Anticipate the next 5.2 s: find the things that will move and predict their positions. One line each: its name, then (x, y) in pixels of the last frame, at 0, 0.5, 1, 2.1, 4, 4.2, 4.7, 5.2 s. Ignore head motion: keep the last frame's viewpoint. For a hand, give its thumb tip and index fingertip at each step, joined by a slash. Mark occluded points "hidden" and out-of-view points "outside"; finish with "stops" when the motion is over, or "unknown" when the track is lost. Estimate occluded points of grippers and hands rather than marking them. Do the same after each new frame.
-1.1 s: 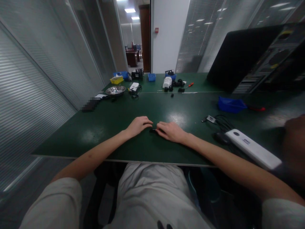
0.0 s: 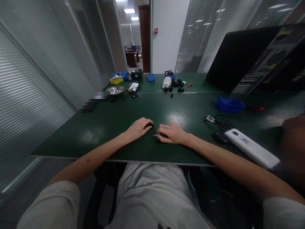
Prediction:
black-handled pointed metal tool: (161, 135) (135, 148) (88, 126) (92, 125) (172, 114) (170, 116) (165, 124) (162, 127)
small black plastic part: (151, 125) (111, 110) hidden hidden hidden hidden hidden hidden
small black plastic part: hidden hidden hidden hidden hidden (110, 107) (154, 129) (154, 128)
left hand: (152, 127)/(153, 126) (112, 111)/(113, 108) (96, 110)/(96, 109) (93, 110)/(94, 109) (95, 111)/(95, 110) (110, 107)/(110, 107) (153, 130)/(152, 130) (154, 131)/(156, 127)
right hand: (159, 137)/(159, 135) (132, 152)/(135, 150) (82, 127)/(85, 127) (86, 130)/(90, 128) (172, 115)/(173, 117) (169, 117)/(169, 119) (163, 125)/(162, 125) (161, 129)/(161, 129)

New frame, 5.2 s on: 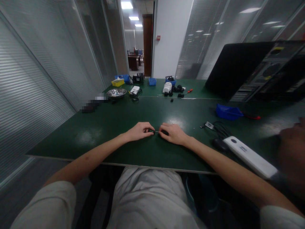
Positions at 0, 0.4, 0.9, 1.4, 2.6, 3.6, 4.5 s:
small black plastic part: (154, 132) (155, 132) (155, 132) (152, 132) (151, 131) (98, 109) hidden
left hand: (153, 135)/(155, 131) (154, 134)/(156, 132) (154, 134)/(157, 133) (152, 129)/(152, 130) (151, 134)/(154, 131) (98, 111)/(98, 108) (96, 111)/(95, 110)
right hand: (160, 134)/(160, 133) (160, 134)/(159, 133) (158, 134)/(159, 134) (158, 134)/(159, 134) (162, 128)/(162, 128) stops

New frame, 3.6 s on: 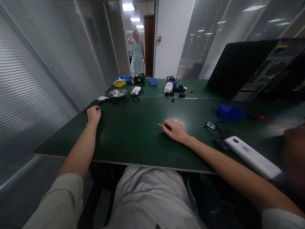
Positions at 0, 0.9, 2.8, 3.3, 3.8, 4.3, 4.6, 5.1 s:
black-handled pointed metal tool: (165, 126) (165, 127) (165, 127) (166, 127) (165, 127) (165, 128) (164, 130) (162, 131)
small black plastic part: hidden hidden hidden hidden (113, 108) (154, 131) stops
left hand: (100, 111)/(101, 108) (98, 111)/(97, 110) (98, 111)/(97, 112) (98, 112)/(95, 112) (112, 108)/(111, 108) (153, 133)/(151, 133) (154, 134)/(155, 129) (155, 134)/(156, 132)
right hand: (163, 127)/(163, 128) (163, 127)/(163, 128) (163, 127)/(163, 129) (163, 128)/(163, 129) (162, 129)/(163, 129) (163, 129)/(163, 130) (161, 132)/(162, 132) (161, 133)/(161, 133)

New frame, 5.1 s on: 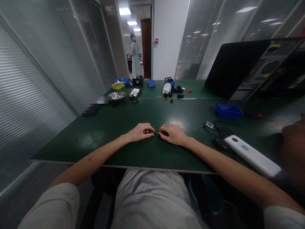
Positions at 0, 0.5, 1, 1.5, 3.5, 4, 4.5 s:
left hand: (154, 136)/(156, 133) (154, 134)/(156, 133) (155, 135)/(157, 134) (155, 134)/(157, 133) (96, 116)/(96, 115) stops

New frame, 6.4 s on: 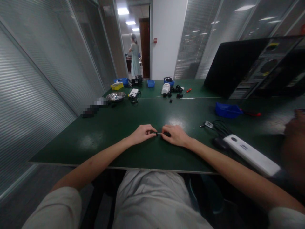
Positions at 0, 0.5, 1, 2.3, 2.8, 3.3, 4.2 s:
left hand: (156, 136)/(157, 133) (157, 134)/(159, 133) (156, 135)/(160, 134) (154, 134)/(158, 132) (155, 134)/(159, 133) (157, 135)/(160, 134) (153, 130)/(156, 130)

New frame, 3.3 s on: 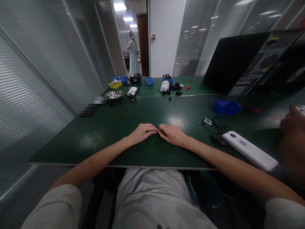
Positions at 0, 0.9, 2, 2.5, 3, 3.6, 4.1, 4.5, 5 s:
small black plastic part: (158, 132) (155, 131) (104, 114) hidden hidden hidden hidden hidden hidden
left hand: (156, 133)/(160, 132) (152, 128)/(155, 128) (105, 115)/(106, 113) (95, 116)/(94, 113) (92, 116)/(92, 113) (91, 117)/(92, 113) (92, 117)/(92, 115) (92, 117)/(92, 115) (143, 123)/(143, 122)

